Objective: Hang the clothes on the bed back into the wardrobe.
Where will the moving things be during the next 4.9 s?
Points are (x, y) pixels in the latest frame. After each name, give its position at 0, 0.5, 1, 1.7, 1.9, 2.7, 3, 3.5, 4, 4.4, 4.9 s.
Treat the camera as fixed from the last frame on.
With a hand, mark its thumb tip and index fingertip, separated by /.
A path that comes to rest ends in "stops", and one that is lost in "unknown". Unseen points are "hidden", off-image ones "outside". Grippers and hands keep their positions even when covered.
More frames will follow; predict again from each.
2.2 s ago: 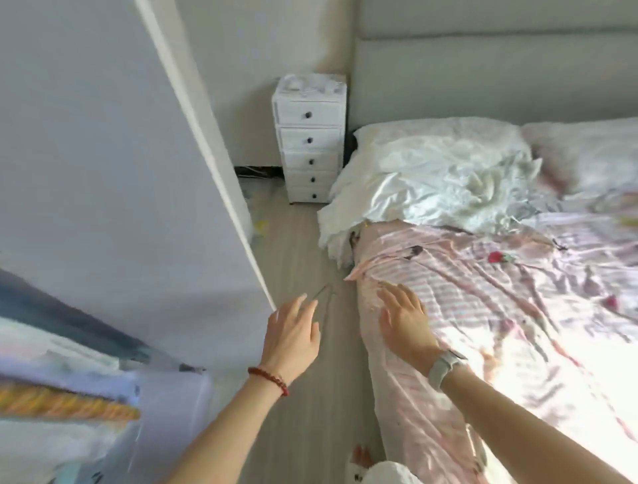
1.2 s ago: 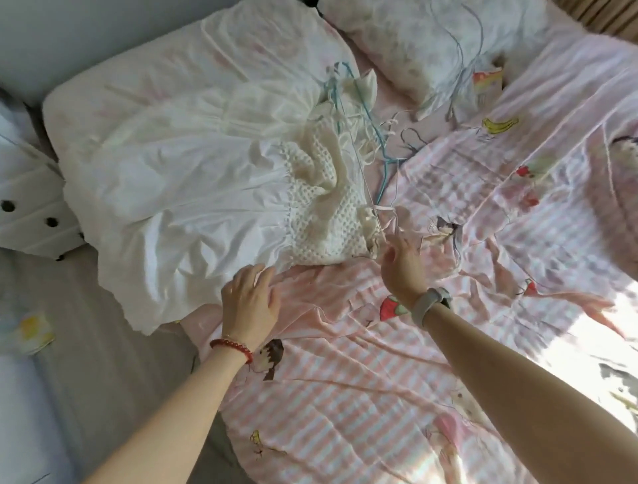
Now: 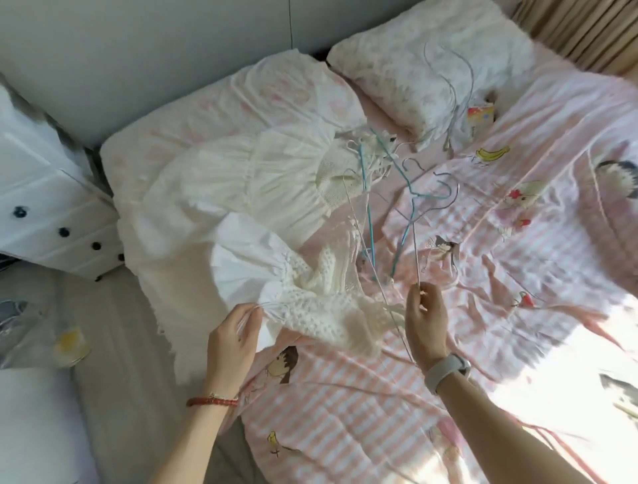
white dress with crochet top: (279, 289) outside outside hidden hidden hidden hidden hidden hidden hidden hidden
white wire hanger: (394, 245) outside outside hidden hidden hidden hidden hidden hidden hidden hidden
left hand: (258, 312)/(264, 309) outside outside unknown
right hand: (413, 287)/(408, 292) outside outside unknown

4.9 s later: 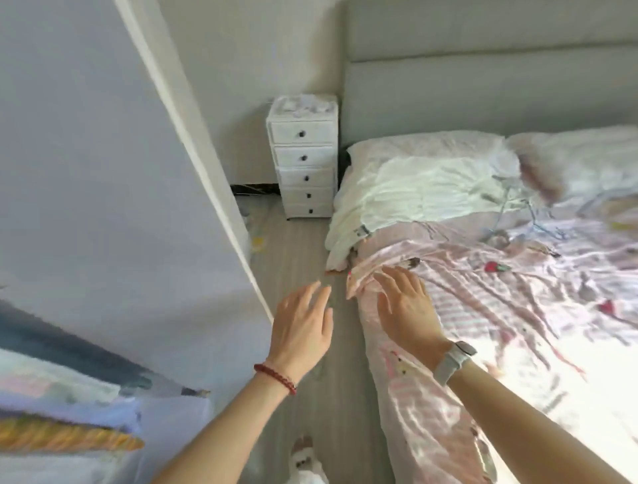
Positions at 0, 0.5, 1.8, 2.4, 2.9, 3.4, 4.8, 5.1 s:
cream dress with tie straps: (419, 190) (419, 190) (433, 195) (436, 195) (426, 194) (424, 196) (426, 189) (425, 187)
teal hanger: (523, 205) (523, 205) (525, 207) (546, 218) (536, 204) (530, 210) (516, 200) (509, 194)
left hand: (325, 318)/(324, 296) (420, 194)/(421, 185) (447, 227)/(456, 230) (483, 230)/(489, 232) (451, 226)/(454, 213) (451, 232)/(456, 220) (458, 201)/(459, 201) (452, 200)/(457, 198)
right hand: (382, 297)/(378, 279) (470, 217)/(472, 205) (529, 223)/(525, 221) (545, 236)/(536, 237) (538, 222)/(529, 227) (537, 223)/(529, 224) (525, 214)/(518, 211) (519, 207)/(510, 205)

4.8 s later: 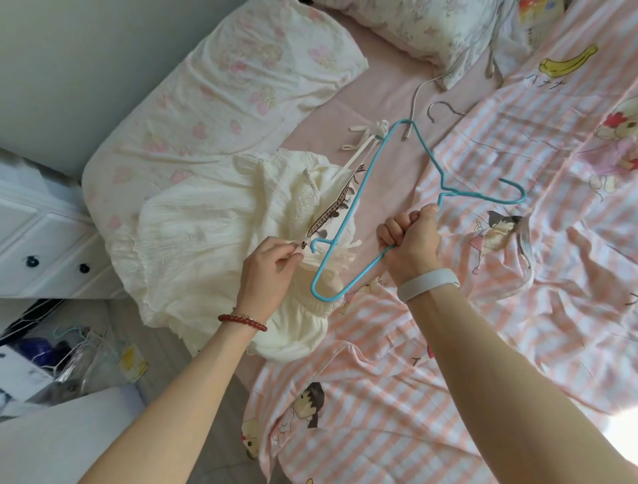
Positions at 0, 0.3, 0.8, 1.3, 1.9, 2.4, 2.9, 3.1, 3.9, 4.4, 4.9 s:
cream dress with tie straps: (229, 245) (221, 246) (225, 261) (252, 252) (242, 268) outside hidden hidden hidden hidden hidden
teal hanger: (399, 205) (379, 201) (370, 244) (497, 242) (472, 235) (411, 390) hidden outside hidden hidden hidden
left hand: (297, 254)/(298, 250) (284, 276)/(290, 264) (295, 290)/(300, 286) (318, 327)/(283, 274) (292, 292)/(298, 282) outside unknown
right hand: (428, 203)/(416, 224) (409, 198)/(395, 221) (395, 210)/(402, 244) (525, 253)/(514, 292) (487, 257)/(464, 301) (470, 456)/outside unknown

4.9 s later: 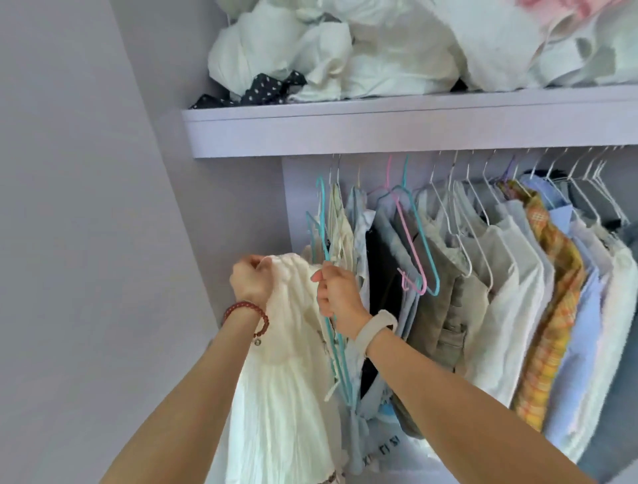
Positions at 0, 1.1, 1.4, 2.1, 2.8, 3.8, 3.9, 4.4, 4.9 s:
white dress with crochet top: (337, 239) (337, 239) (337, 239) (337, 239) (337, 239) (315, 292) (315, 292) (317, 294) (309, 293)
cream dress with tie straps: (284, 369) (284, 265) (282, 288) (282, 314) (280, 322) (275, 328) (277, 326) (290, 331) (295, 328)
teal hanger: (327, 279) (314, 227) (317, 226) (298, 222) (266, 203) (262, 204) (271, 201) (282, 211) (286, 206)
bunch of shirts and trousers on hangers: (478, 309) (478, 309) (478, 309) (478, 309) (478, 309) (478, 309) (478, 309) (445, 288) (437, 288)
left hand: (262, 259)/(269, 262) (277, 203)/(281, 204) (286, 236)/(289, 237) (289, 222)/(293, 230) (239, 226)/(248, 225) (243, 228)/(249, 227) (252, 223)/(258, 222) (265, 242)/(269, 243) (271, 239)/(274, 233)
right hand: (326, 265)/(318, 280) (312, 191)/(302, 198) (316, 186)/(304, 192) (301, 185)/(294, 191) (315, 226)/(307, 212) (329, 221)/(327, 208) (329, 219)/(328, 211) (343, 234)/(339, 218) (313, 238)/(319, 221)

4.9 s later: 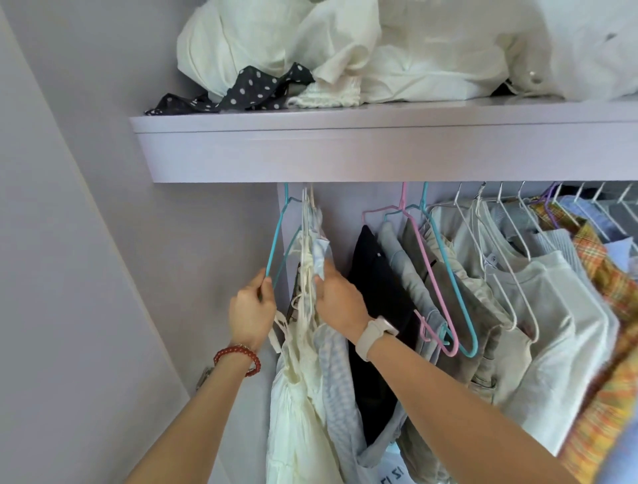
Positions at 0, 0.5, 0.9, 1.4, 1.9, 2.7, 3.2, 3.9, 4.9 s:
cream dress with tie straps: (294, 409) (311, 384) stops
teal hanger: (282, 234) (298, 267) stops
bunch of shirts and trousers on hangers: (469, 339) (496, 349) (507, 345) (464, 354) (497, 347) (576, 356) (540, 346) (551, 343) (564, 357)
left hand: (263, 277)/(267, 267) (329, 256)/(305, 225) (461, 285)/(431, 255) (367, 276)/(374, 249) (377, 279)/(382, 253) (561, 295)/(524, 263) (493, 295)/(481, 263) (555, 296)/(504, 260) (588, 300)/(552, 252)
right hand: (315, 275)/(322, 252) (439, 267)/(447, 247) (489, 290)/(484, 278) (402, 279)/(398, 270) (461, 306)/(460, 278) outside (534, 299)/(525, 287) outside outside

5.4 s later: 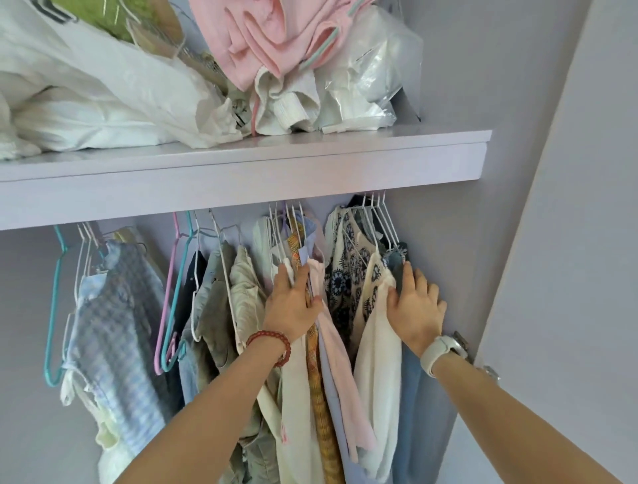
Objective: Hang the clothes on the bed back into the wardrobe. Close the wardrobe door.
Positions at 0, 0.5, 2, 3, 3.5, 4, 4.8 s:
bunch of shirts and trousers on hangers: (289, 349) outside outside outside outside outside hidden
right wardrobe door: (573, 279) (573, 279) outside (367, 265) stops
left hand: (318, 294)/(305, 261) (368, 369)/(373, 312) unknown
right hand: (391, 284)/(410, 259) (523, 411)/(520, 358) (248, 368)/(156, 206) outside unknown

